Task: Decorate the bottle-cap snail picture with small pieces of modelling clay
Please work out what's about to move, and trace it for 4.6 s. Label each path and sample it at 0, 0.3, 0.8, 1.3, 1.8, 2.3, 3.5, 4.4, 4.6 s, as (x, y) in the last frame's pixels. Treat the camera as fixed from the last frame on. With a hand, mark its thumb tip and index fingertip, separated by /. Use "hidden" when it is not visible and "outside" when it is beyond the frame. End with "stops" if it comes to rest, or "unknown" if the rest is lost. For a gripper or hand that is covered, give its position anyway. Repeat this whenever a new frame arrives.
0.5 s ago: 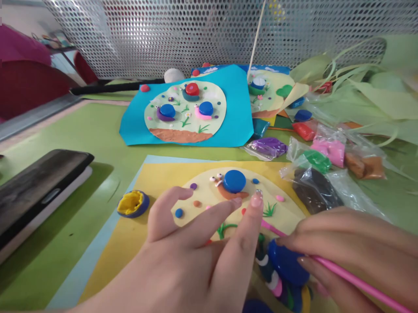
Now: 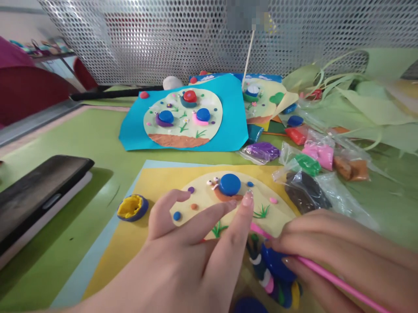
pink clay sculpting tool: hidden hidden hidden (343, 251) (338, 254) hidden hidden (307, 285) (319, 279)
left hand: (220, 257)/(245, 205) (208, 248)/(246, 201) (209, 236)/(259, 203) (199, 234)/(259, 193) (188, 222)/(244, 155) unknown

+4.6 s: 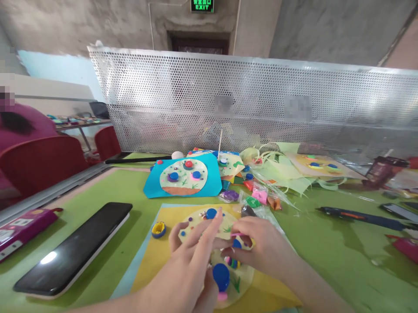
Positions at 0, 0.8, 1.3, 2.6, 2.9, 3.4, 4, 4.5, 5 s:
pink clay sculpting tool: (238, 234) hidden hidden (248, 220) (255, 214) (259, 212) stops
left hand: (201, 271)/(225, 218) (204, 283)/(229, 227) (212, 270)/(234, 238) (212, 214)/(205, 200) (209, 214)/(207, 204) (206, 211)/(207, 212) (207, 217)/(209, 210) (208, 213)/(207, 215) (211, 216)/(211, 210)
right hand: (221, 250)/(236, 249) (215, 258)/(225, 250) (222, 262)/(226, 246) (233, 229)/(240, 224) (240, 219)/(245, 217) (244, 215)/(250, 215) (246, 214)/(251, 216) (245, 213)/(251, 215) (245, 216)/(247, 213)

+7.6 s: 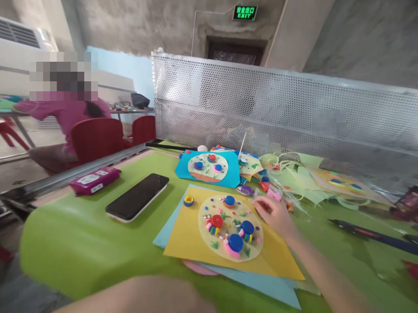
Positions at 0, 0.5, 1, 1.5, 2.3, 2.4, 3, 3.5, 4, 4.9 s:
pink clay sculpting tool: (265, 206) (257, 207) (259, 216) (259, 212) hidden hidden hidden hidden hidden (258, 209)
left hand: (217, 298)/(220, 297) (248, 202)/(246, 189) (247, 222)/(268, 198) (244, 223)/(263, 190) (244, 224)/(260, 195) (245, 223)/(261, 196) (244, 221)/(263, 195) (242, 220)/(261, 189) (244, 225)/(262, 192) (244, 224)/(237, 192)
right hand: (252, 203)/(250, 198) (240, 207)/(248, 212) (246, 221)/(255, 226) (244, 216)/(256, 219) (243, 210)/(249, 209) (243, 209)/(248, 206) (246, 211)/(250, 209) (245, 211)/(249, 208) (239, 212)/(248, 210) (245, 221)/(253, 215)

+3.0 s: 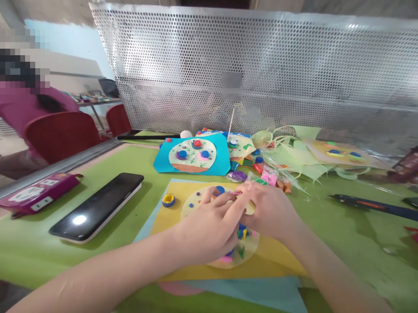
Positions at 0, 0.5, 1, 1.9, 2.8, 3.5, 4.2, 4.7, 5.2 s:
pink clay sculpting tool: hidden hidden hidden (250, 202) (253, 202) (260, 209) (248, 209) stops
left hand: (233, 223)/(254, 189) (230, 223)/(250, 182) (233, 227)/(252, 186) (232, 228)/(224, 185) (241, 222)/(224, 180) (238, 212)/(221, 182) (216, 204)/(229, 177) (215, 210)/(228, 178) (214, 218)/(227, 182)
right hand: (236, 207)/(241, 203) (235, 208)/(240, 202) (228, 209)/(238, 204) (235, 220)/(246, 209) (236, 220)/(246, 207) (241, 213)/(239, 214) (243, 209)/(236, 213) (239, 209)/(232, 212) (239, 208)/(237, 215)

